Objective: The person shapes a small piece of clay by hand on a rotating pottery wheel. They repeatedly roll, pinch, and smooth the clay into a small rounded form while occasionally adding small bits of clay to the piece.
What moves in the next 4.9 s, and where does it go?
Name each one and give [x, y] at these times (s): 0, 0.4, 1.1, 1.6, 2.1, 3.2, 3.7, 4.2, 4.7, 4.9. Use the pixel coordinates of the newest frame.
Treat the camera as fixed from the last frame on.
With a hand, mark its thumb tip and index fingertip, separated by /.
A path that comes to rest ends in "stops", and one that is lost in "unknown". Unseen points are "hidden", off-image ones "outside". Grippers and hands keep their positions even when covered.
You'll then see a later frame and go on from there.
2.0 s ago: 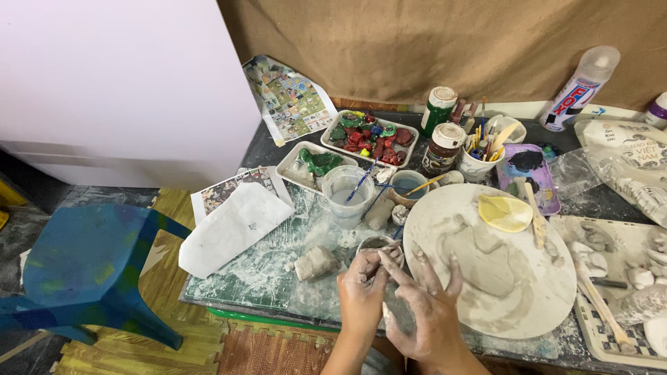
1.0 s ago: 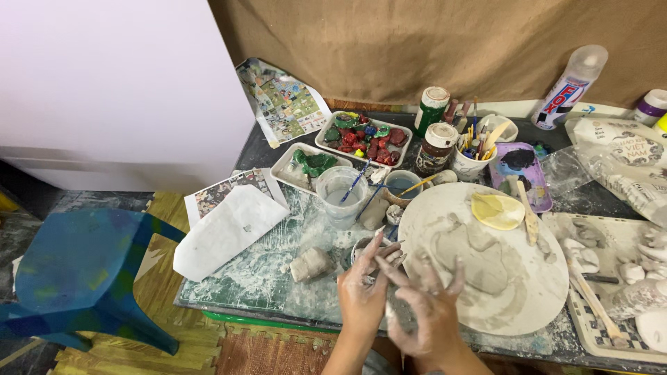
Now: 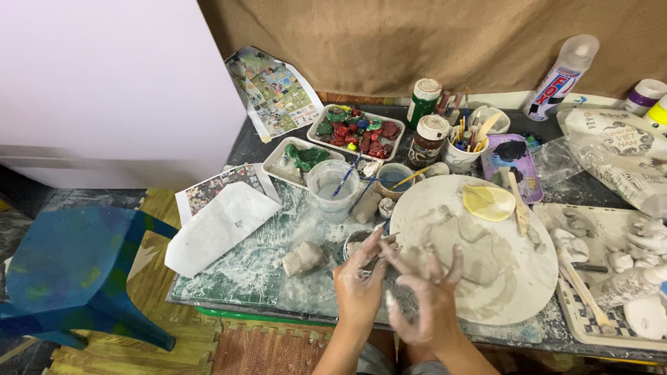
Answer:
small rounded clay piece: [384, 248] [390, 253] [387, 253] [388, 252] [389, 253] [345, 246] [366, 250] [375, 250] [390, 251] [395, 249]
left hand: [384, 260]/[379, 229] [393, 262]/[388, 235] [387, 263]/[379, 224] [387, 265]/[376, 224] [390, 264]/[386, 233] [348, 256]/[347, 235] [365, 259]/[362, 239] [377, 259]/[376, 242] [388, 260]/[391, 251] [401, 254]/[404, 243]
right hand: [393, 294]/[401, 279] [412, 291]/[420, 278] [391, 305]/[404, 285] [396, 309]/[404, 290] [421, 299]/[426, 279] [369, 287]/[374, 261] [379, 292]/[389, 277] [387, 301]/[395, 280] [397, 307]/[405, 288] [470, 270]/[468, 255]

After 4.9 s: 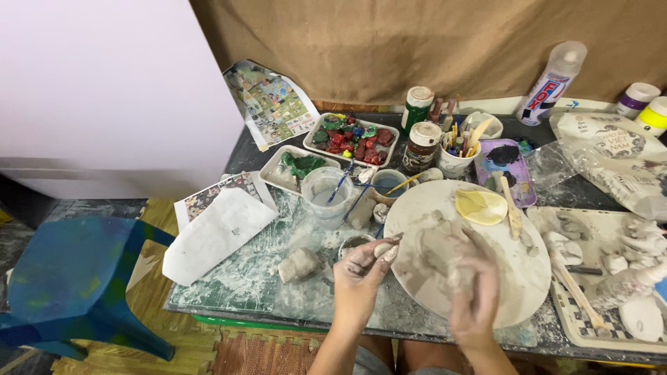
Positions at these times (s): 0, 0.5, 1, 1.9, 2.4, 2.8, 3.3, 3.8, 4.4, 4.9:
small rounded clay piece: [384, 251] [466, 273] [504, 285] [509, 278] [514, 292] [518, 297] [525, 297] [528, 292] [532, 291] [527, 296]
left hand: [390, 255]/[393, 245] [457, 266]/[473, 267] [492, 283]/[494, 258] [503, 274]/[495, 244] [509, 297]/[506, 257] [513, 299]/[514, 258] [521, 296]/[520, 252] [517, 290]/[517, 245] [519, 288]/[523, 255] [522, 285]/[530, 274]
right hand: [456, 270]/[454, 255] [477, 284]/[475, 279] [514, 294]/[512, 286] [526, 289]/[525, 274] [509, 307]/[519, 276] [510, 312]/[513, 280] [516, 303]/[527, 278] [513, 302]/[525, 275] [521, 302]/[536, 277] [518, 308]/[534, 283]

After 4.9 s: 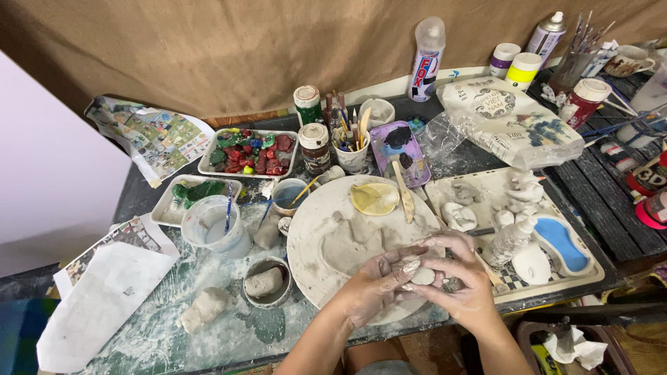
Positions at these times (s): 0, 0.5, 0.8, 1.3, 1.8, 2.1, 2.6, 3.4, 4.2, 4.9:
small rounded clay piece: [423, 276] [421, 272] [419, 271] [417, 269] [416, 267] [414, 261] [412, 265] [409, 262] [422, 274] [428, 270]
left hand: [415, 267]/[425, 252] [409, 266]/[417, 252] [411, 277]/[411, 237] [411, 275]/[413, 238] [412, 273]/[407, 232] [413, 267]/[402, 224] [404, 265]/[393, 217] [400, 261]/[406, 261] [420, 278]/[408, 237] [325, 258]/[309, 226]
right hand: [418, 289]/[424, 263] [416, 285]/[421, 259] [418, 284]/[426, 259] [413, 291]/[418, 254] [416, 284]/[409, 250] [412, 276]/[417, 246] [412, 279]/[410, 246] [414, 280]/[412, 250] [422, 289]/[423, 260] [428, 284]/[429, 257]

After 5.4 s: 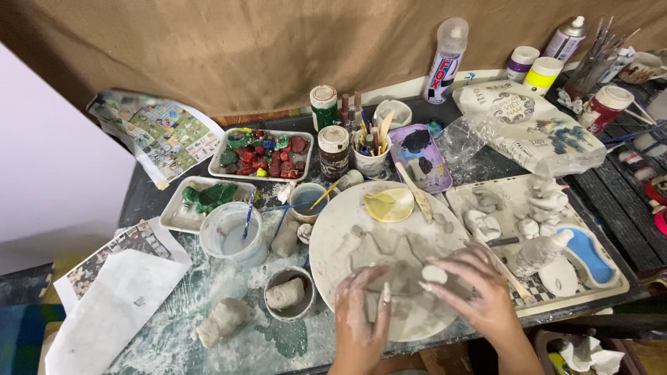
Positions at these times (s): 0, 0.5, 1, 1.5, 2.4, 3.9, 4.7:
small rounded clay piece: [435, 275] [429, 296] [469, 250] [460, 257] hidden [463, 270] [463, 270]
yellow sponge: [389, 204] [389, 204] [393, 204] [386, 186] [365, 192] [400, 193] [400, 193]
left hand: [383, 291]/[373, 263] [416, 295]/[409, 255] [397, 214]/[386, 182] [371, 184]/[368, 163] [373, 195]/[378, 185] [362, 238]/[371, 217] [354, 225]/[358, 215]
right hand: [433, 289]/[437, 263] [428, 309]/[435, 280] [475, 267]/[488, 238] [472, 274]/[478, 239] [401, 260]/[412, 211] [494, 223]/[492, 205] [458, 246]/[457, 233]

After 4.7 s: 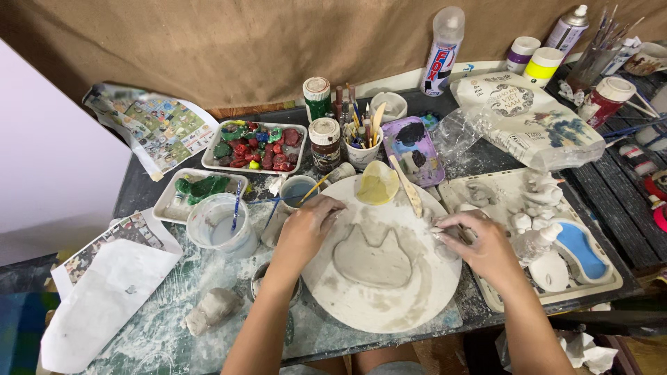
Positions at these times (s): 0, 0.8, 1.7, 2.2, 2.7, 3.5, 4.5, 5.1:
small gray clay scrap: [338, 214] [396, 219] [432, 231] [434, 235] [428, 238] [388, 251] hidden hidden
left hand: [337, 217]/[341, 207] [389, 224]/[395, 212] [421, 247]/[425, 222] [419, 252]/[431, 220] [415, 251]/[423, 222] [372, 241]/[389, 236] [347, 265]/[335, 218] [320, 272]/[331, 230]
right hand: [442, 238]/[441, 225] [440, 241]/[441, 227] [457, 240]/[454, 226] [458, 253]/[453, 234] [441, 257]/[438, 234] [391, 267]/[395, 247] [359, 234]/[346, 200] [313, 286]/[297, 227]

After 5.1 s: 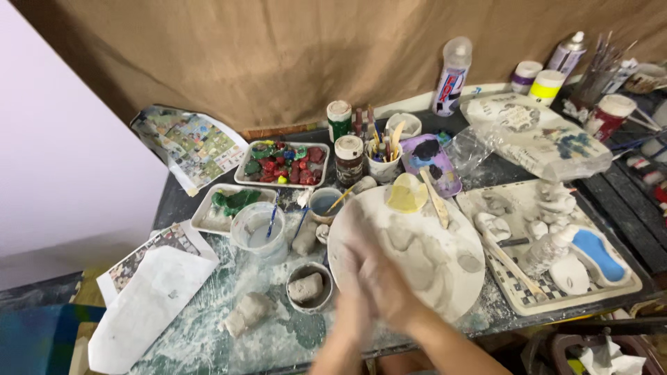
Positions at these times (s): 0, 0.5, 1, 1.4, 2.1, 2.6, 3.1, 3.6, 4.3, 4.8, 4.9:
left hand: [360, 258]/[366, 224] [363, 234]/[376, 200] [340, 220]/[350, 185] [386, 237]/[394, 197] [394, 244]/[404, 207] [401, 249]/[419, 224] [359, 227]/[384, 193] [416, 267]/[412, 224] [397, 250]/[415, 240] [387, 238]/[406, 222] [417, 242]/[428, 216]
right hand: [361, 264]/[342, 216] [350, 296]/[334, 248] [370, 251]/[394, 196] [381, 265]/[386, 191] [391, 294]/[399, 199] [389, 270]/[401, 200] [382, 270]/[384, 222] [391, 307]/[409, 219] [362, 293]/[390, 206] [378, 298]/[395, 212] [415, 254]/[445, 181]

